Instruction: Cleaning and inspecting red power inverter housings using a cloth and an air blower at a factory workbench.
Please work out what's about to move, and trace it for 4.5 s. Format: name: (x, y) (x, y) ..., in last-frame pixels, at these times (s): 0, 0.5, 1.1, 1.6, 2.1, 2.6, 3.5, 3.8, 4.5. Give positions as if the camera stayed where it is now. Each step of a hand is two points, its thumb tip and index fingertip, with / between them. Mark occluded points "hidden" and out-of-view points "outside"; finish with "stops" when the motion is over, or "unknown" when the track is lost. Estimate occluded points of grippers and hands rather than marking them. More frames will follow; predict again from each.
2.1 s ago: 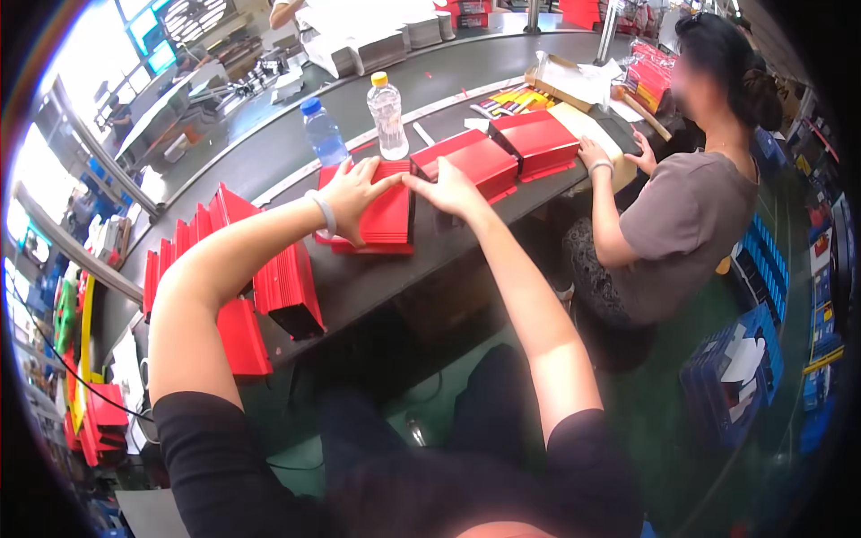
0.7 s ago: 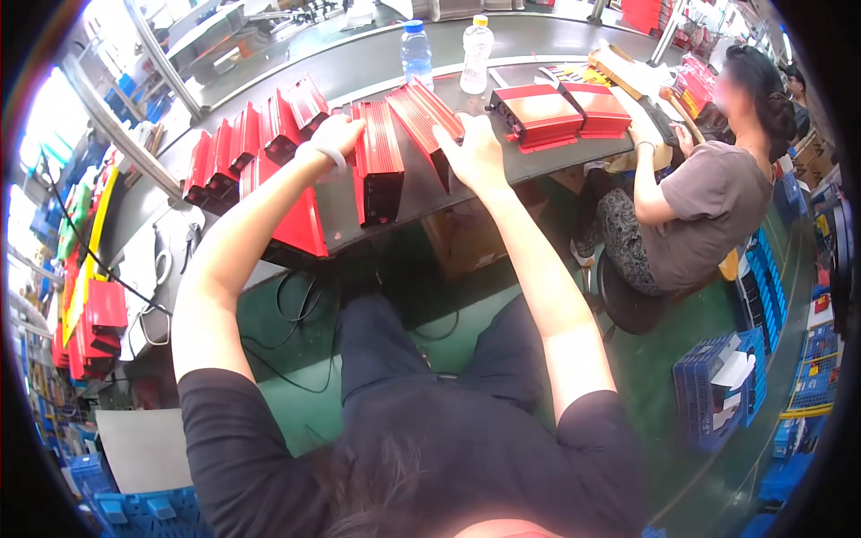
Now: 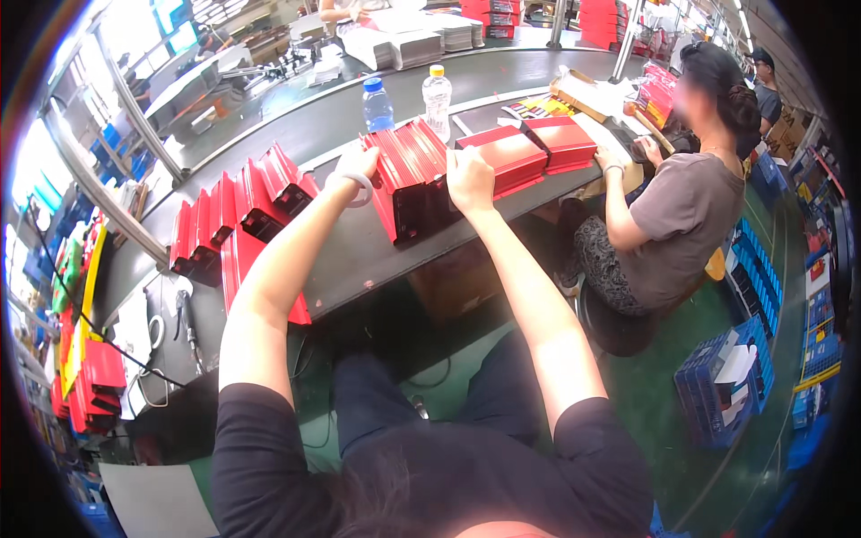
red power inverter: (429, 168) (437, 161) (440, 183) stops
red power inverter: (246, 266) (246, 266) (246, 266) (252, 288) (290, 291) (400, 388) (384, 406) stops
dark gray cloth: hidden (463, 190) (471, 197) (304, 299) hidden hidden (456, 329) (400, 352) (419, 365)
left hand: (376, 147)/(379, 155) (387, 131)/(390, 145) (408, 199)/(393, 198) (317, 372)/(314, 364) (253, 346)/(222, 321) (360, 399)/(362, 358) (368, 417)/(357, 386) (379, 420)/(366, 391) (377, 417)/(365, 389)
right hand: (446, 152)/(451, 160) (453, 143)/(459, 148) (473, 140)/(468, 141) (237, 280)/(270, 247) (302, 270)/(307, 265) (413, 336)/(419, 327) (463, 312)/(458, 311) (411, 375)/(412, 368) (418, 382)/(422, 385)

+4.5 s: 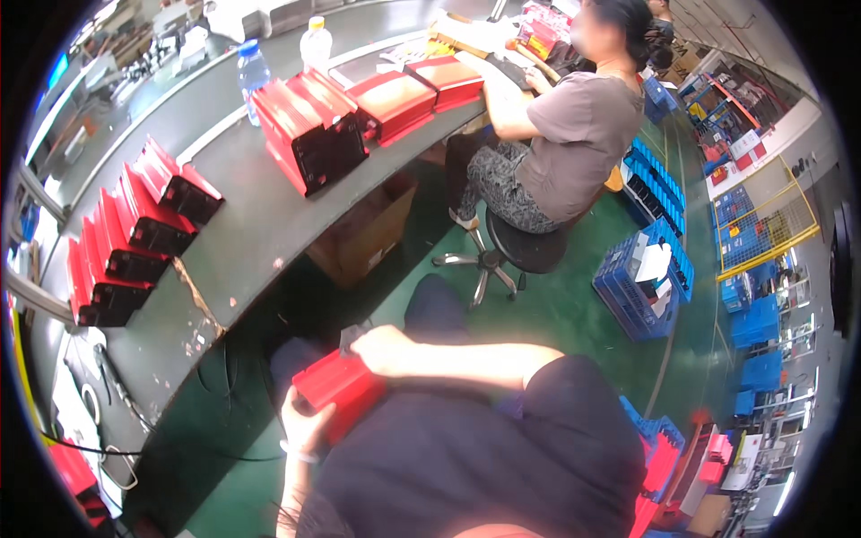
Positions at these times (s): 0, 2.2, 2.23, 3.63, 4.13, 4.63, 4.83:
red power inverter: (339, 387) (333, 397) (332, 399) (352, 373) (336, 396) (324, 392) (296, 392)
dark gray cloth: (354, 336) (328, 346) (322, 352) (299, 408) (335, 349) (371, 285) (368, 327)
left hand: (334, 405)/(311, 380) (347, 411)/(314, 391) (347, 411)/(314, 391) (347, 423)/(316, 403) (342, 423)/(307, 399) (319, 417)/(292, 397) (266, 420)/(274, 407)
right hand: (359, 354)/(364, 356) (340, 355)/(341, 350) (334, 367)/(336, 361) (328, 415)/(312, 409) (350, 351)/(341, 353) (377, 278)/(370, 274) (366, 314)/(362, 313)

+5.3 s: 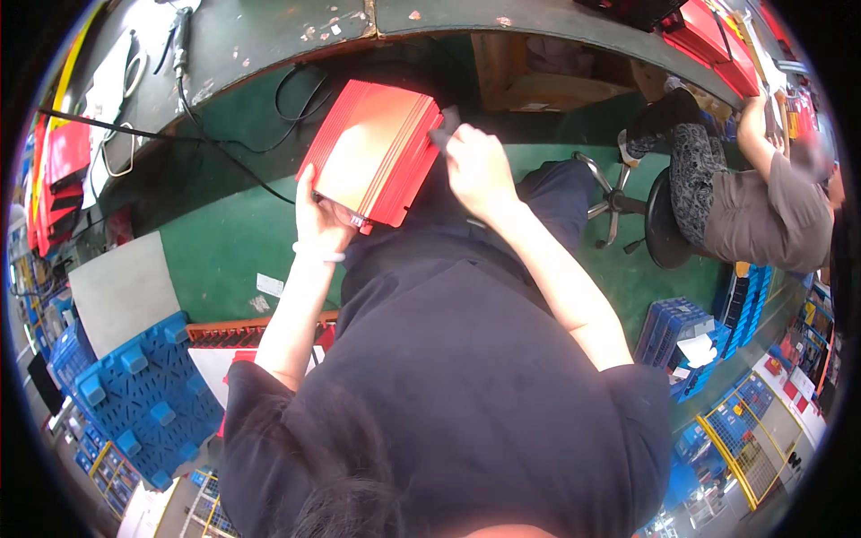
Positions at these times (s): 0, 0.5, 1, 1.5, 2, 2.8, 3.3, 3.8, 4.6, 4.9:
red power inverter: (371, 151) (370, 135) (343, 117) (344, 132) (338, 129) (244, 163) (206, 219) (223, 292) (238, 314) (236, 310)
dark gray cloth: (445, 128) (457, 120) (401, 230) (428, 50) (422, 81) (305, 32) (241, 31) hidden hidden hidden
black air blow gun: (179, 36) (179, 36) (179, 36) (179, 36) (179, 36) (179, 36) (184, 14) (240, 238) (260, 249) (284, 253)
left hand: (309, 166)/(347, 158) (297, 154)/(331, 136) (264, 161)/(304, 131) (267, 172)/(307, 145) (262, 171)/(305, 137) (195, 225)/(212, 184) (192, 290)/(197, 247) (223, 350)/(222, 314) (236, 367)/(236, 338) (236, 364)/(238, 340)
right hand: (449, 162)/(441, 156) (471, 149)/(459, 144) (425, 236)/(404, 232) (437, 81)/(424, 64) (444, 129)/(414, 122) (228, 18)/(248, 24) (188, 35)/(207, 16) (284, 230)/(276, 222) (293, 237)/(291, 219) (311, 236)/(306, 219)

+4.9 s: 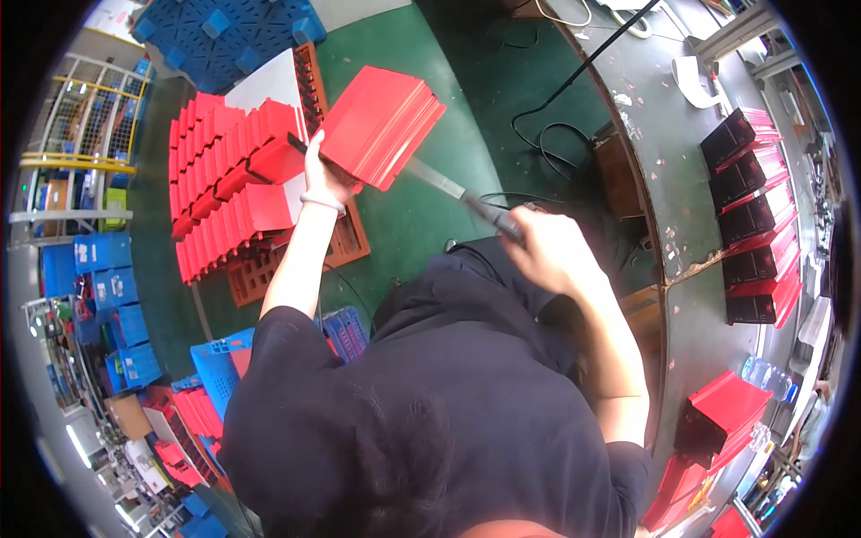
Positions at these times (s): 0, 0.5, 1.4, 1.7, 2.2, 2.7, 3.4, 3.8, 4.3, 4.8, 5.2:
red power inverter: (379, 126) (374, 133) (396, 150) (397, 154) (396, 157) (399, 168) (401, 174) (405, 171) (400, 173) (396, 170) (392, 170)
black air blow gun: (492, 215) (500, 202) (513, 192) (503, 198) (508, 192) (515, 196) (501, 199) (523, 197) (504, 202) (494, 216) (495, 205)
left hand: (319, 130)/(341, 127) (316, 139)/(338, 136) (360, 149)/(358, 132) (366, 156)/(362, 135) (376, 166)/(365, 137) (388, 198)/(369, 160) (388, 205)/(380, 165) (391, 202)/(383, 162) (385, 204)/(375, 165) stops
right hand: (507, 239)/(521, 231) (514, 230)/(525, 222) (516, 225)/(526, 215) (507, 229)/(518, 222) (511, 225)/(521, 219) (524, 235)/(528, 242) (510, 226)/(516, 232) (525, 228)/(531, 230) (512, 228)/(521, 222) (504, 238)/(518, 235) (503, 236)/(514, 230)

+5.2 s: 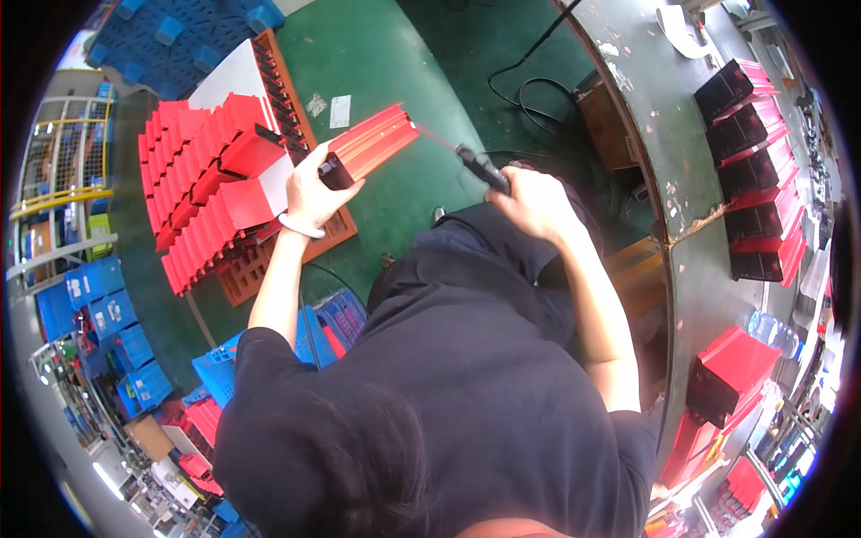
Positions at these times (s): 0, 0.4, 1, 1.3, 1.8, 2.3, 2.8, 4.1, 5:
red power inverter: (369, 144) (373, 140) (363, 154) (351, 153) (356, 152) (370, 156) (416, 150) (482, 210) (568, 243)
dark gray cloth: hidden hidden hidden hidden hidden hidden (684, 90) (560, 223) hidden
black air blow gun: (483, 169) (484, 171) (477, 219) (486, 196) (458, 199) (471, 175) (702, 40) hidden hidden
left hand: (362, 179)/(342, 141) (366, 176)/(344, 140) (312, 147)/(324, 146) (300, 152)/(315, 151) (304, 153)/(321, 153) (350, 163)/(337, 140) (365, 159)/(369, 121) (426, 180)/(459, 171) (538, 169)/(562, 208)
right hand: (494, 202)/(505, 193) (490, 211)/(501, 202) (500, 228)/(511, 221) (507, 219)/(515, 209) (482, 218)/(491, 212) (480, 203)/(488, 197) (684, 39)/(672, 41) (543, 261)/(554, 234) (606, 277)/(594, 251)

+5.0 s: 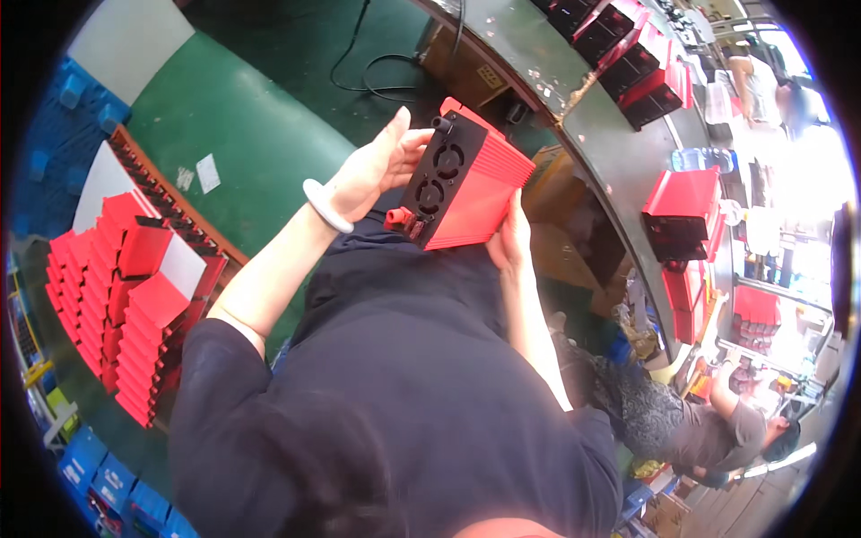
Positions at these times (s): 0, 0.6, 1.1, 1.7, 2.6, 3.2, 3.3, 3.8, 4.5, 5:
red power inverter: (464, 178) (491, 191) (477, 199) (445, 212) (535, 194) (638, 221) (663, 216) (669, 167) (660, 173) (660, 173)
red power inverter: (655, 93) (655, 93) (655, 93) (655, 93) (655, 93) (655, 93) (655, 93) (655, 93) (664, 92) (674, 125)
dark gray cloth: hidden hidden (550, 219) (500, 188) (593, 232) hidden hidden hidden hidden hidden
left hand: (399, 111)/(440, 141) (481, 193)/(490, 163) (464, 231)/(466, 166) (453, 237)/(466, 183) (503, 188)/(531, 139) (554, 146)/(580, 95) (536, 156)/(561, 119) (488, 162)/(512, 139) (453, 173)/(466, 158) (476, 151)/(486, 139)
right hand: (515, 188)/(493, 173) (531, 204)/(503, 185) (567, 216)/(567, 205) (478, 228)/(473, 205) (572, 232)/(594, 199) (656, 224)/(648, 230) (678, 217)/(670, 225) (690, 162)/(688, 169) (673, 88)/(671, 91) (694, 128)/(688, 128)

